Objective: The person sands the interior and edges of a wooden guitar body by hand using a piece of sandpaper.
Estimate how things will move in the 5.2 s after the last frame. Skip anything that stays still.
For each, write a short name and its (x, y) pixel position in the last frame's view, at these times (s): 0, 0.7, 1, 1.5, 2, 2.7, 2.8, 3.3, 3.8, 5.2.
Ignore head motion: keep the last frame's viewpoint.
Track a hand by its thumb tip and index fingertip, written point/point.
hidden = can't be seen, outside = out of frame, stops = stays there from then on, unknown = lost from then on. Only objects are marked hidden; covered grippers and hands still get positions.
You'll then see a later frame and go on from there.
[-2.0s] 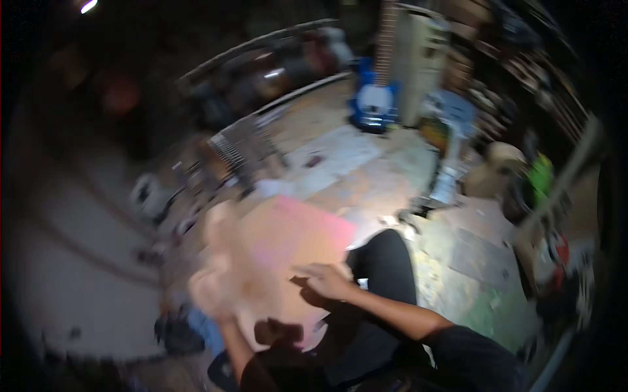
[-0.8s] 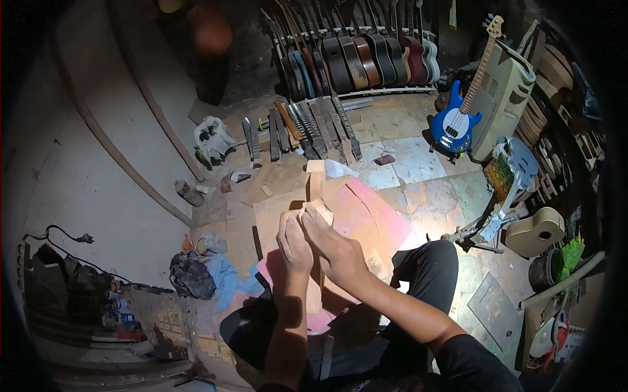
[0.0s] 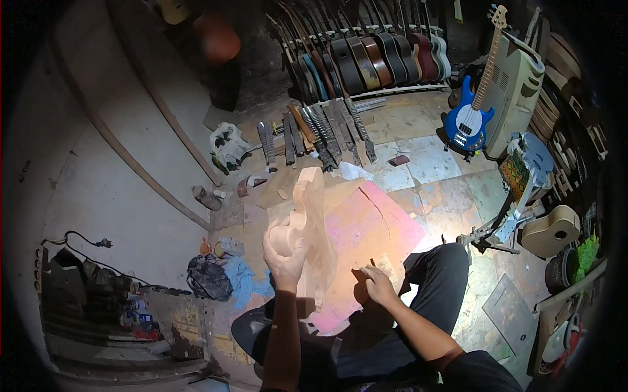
unfinished wooden guitar body: (310, 238) (311, 232) (323, 245) (323, 241) (325, 243) (330, 242) (323, 246) (324, 244) (328, 243) (321, 238)
folded piece of sandpaper: (370, 269) (372, 272) (376, 261) (377, 223) (377, 230) (385, 222) (375, 236) (381, 227) (386, 225) (375, 225)
left hand: (298, 239)/(276, 223) (316, 234)/(308, 204) (340, 251)/(339, 224) (350, 243)/(342, 218) (346, 234)/(343, 221) (347, 231)/(347, 221) (346, 239)/(340, 222) (351, 242)/(342, 221) (353, 243)/(344, 221) (349, 239)/(338, 214)
right hand: (369, 281)/(361, 269) (364, 287)/(366, 285) (369, 269)/(374, 271) (373, 225)/(382, 225) (370, 228)/(381, 228) (378, 220)/(389, 224) (368, 228)/(380, 233) (374, 222)/(383, 230) (379, 220)/(387, 229) (376, 220)/(379, 228)

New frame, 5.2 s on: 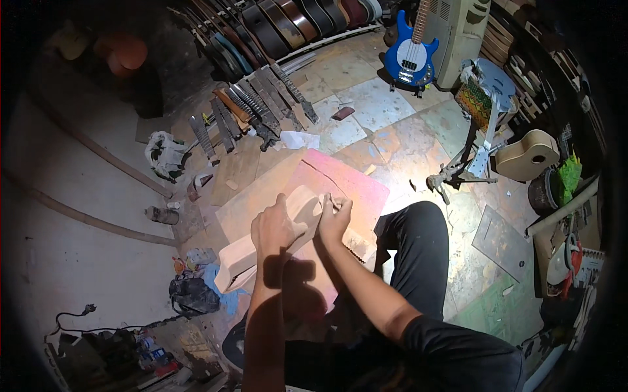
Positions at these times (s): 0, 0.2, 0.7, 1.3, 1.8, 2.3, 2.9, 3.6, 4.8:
folded piece of sandpaper: (329, 201) (326, 207) (331, 202) (334, 201) (337, 203) (337, 197) (323, 213) (325, 197) (337, 191)
right hand: (328, 196)/(334, 203) (322, 202)/(328, 210) (330, 194)/(333, 204) (330, 197)/(332, 215) (329, 197)/(334, 210) (325, 195)/(335, 203) (316, 212)/(331, 213) (315, 200)/(332, 192) (325, 191)/(344, 193)

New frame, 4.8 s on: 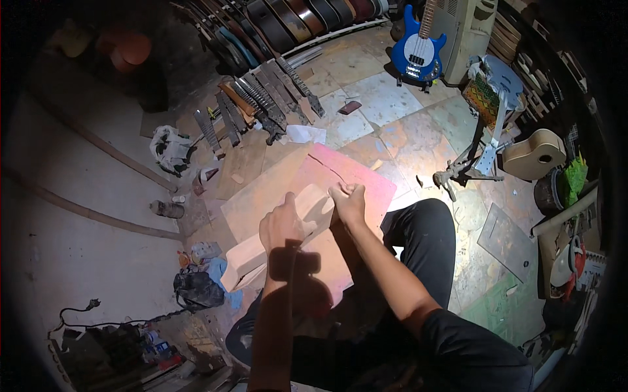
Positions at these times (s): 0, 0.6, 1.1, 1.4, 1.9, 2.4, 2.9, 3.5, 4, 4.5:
unfinished wooden guitar body: (278, 235) (278, 237) (282, 234) (287, 227) (278, 243) (265, 263) (259, 265) (284, 257) (284, 257) (277, 253)
folded piece of sandpaper: (341, 187) (324, 224) (346, 203) (369, 187) (328, 207) (262, 262) (255, 263) (272, 252) (275, 255) (266, 246)
left hand: (310, 226)/(291, 207) (308, 226)/(288, 204) (317, 223)/(291, 201) (283, 241)/(253, 218) (270, 268)/(237, 257) (272, 271)/(249, 261) (261, 270)/(248, 262) (276, 258)/(272, 252) (279, 253)/(268, 252) (266, 249)/(265, 244)
right hand: (329, 187)/(349, 189) (319, 243)/(315, 204) (350, 206)/(352, 199) (373, 195)/(372, 189) (337, 228)/(334, 204) (284, 285)/(254, 258) (288, 285)/(250, 264) (298, 276)/(268, 242) (303, 278)/(267, 249) (297, 274)/(260, 246)

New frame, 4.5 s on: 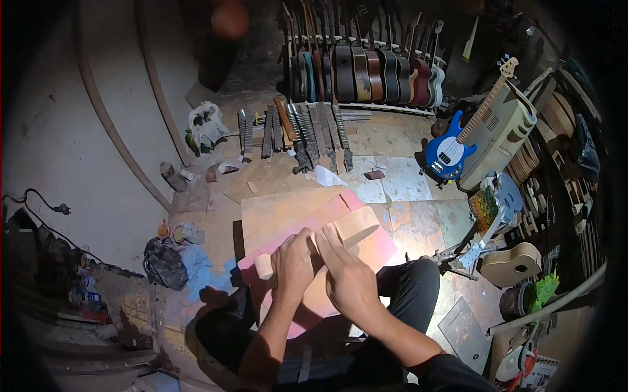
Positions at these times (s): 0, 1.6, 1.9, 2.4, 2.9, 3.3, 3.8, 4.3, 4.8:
unfinished wooden guitar body: (315, 250) (324, 248) (321, 247) (319, 245) (315, 242) (338, 247) (355, 244) stops
folded piece of sandpaper: (323, 235) (329, 226) (320, 225) (327, 229) (326, 234) (351, 215) (373, 214) (370, 220) (372, 224)
left hand: (309, 241)/(307, 238) (317, 248)/(309, 246) (317, 244)/(310, 241) (319, 244)/(306, 244) (311, 242)/(304, 236) (339, 240)/(335, 236) (362, 230)/(355, 228) stops
right hand: (334, 269)/(321, 232) (336, 260)/(330, 228) (333, 259)/(327, 226) (334, 253)/(328, 221) (349, 267)/(333, 235) (361, 248)/(352, 215) (379, 237)/(374, 203) (377, 243)/(374, 211) (372, 259)/(369, 227)

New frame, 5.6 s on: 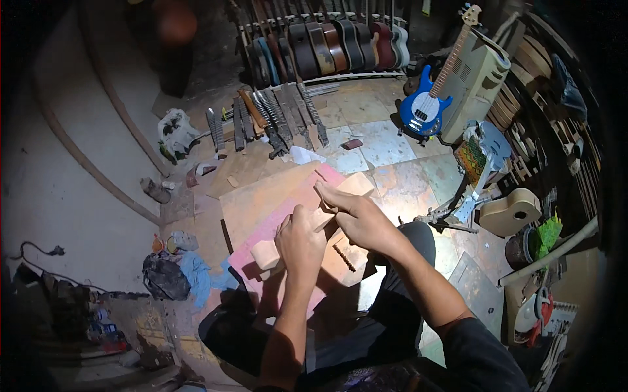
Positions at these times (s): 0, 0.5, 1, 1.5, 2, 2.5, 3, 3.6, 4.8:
unfinished wooden guitar body: (313, 225) (300, 240) (297, 242) (293, 223) (325, 221) (337, 214) (335, 215) (333, 211) (351, 205)
folded piece of sandpaper: (323, 193) (309, 211) (310, 214) (310, 216) (351, 183) (356, 184) (354, 190) (346, 183) (347, 171)
left hand: (312, 222)/(306, 216) (310, 234)/(298, 229) (303, 240)/(295, 235) (293, 230)/(281, 222) (343, 213)/(336, 211) (347, 207)/(344, 202) (345, 207)/(341, 202) (341, 207)/(337, 202) (337, 205)/(319, 186)
right hand: (342, 215)/(319, 184) (328, 236)/(303, 201) (330, 239)/(303, 202) (335, 245)/(309, 212) (367, 204)/(348, 171) (369, 208)/(355, 178) (362, 221)/(350, 190) (360, 209)/(347, 178) (360, 201)/(347, 172)

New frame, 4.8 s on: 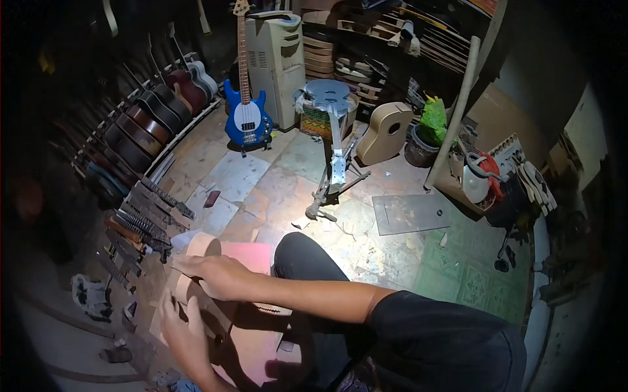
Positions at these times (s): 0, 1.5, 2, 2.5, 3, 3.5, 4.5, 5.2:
unfinished wooden guitar body: (199, 286) (200, 294) (181, 277) (183, 270) (186, 268) (186, 292) (190, 311) (189, 327)
folded piece of sandpaper: (178, 263) (184, 259) (163, 272) (163, 271) (171, 271) (181, 288) (170, 274) (170, 315)
left hand: (187, 298)/(169, 292) (196, 287)/(189, 289) (181, 297)/(175, 301) (180, 298)/(174, 300) (189, 289)/(181, 295) (186, 304)/(178, 306) (199, 315)/(181, 328) (199, 335)/(178, 340)
right hand: (205, 276)/(179, 262) (204, 270)/(182, 254) (182, 285)/(174, 274) (182, 288)/(176, 273) (186, 281)/(174, 266) (196, 301)/(191, 292) (205, 283)/(175, 279) (201, 320)/(169, 315)

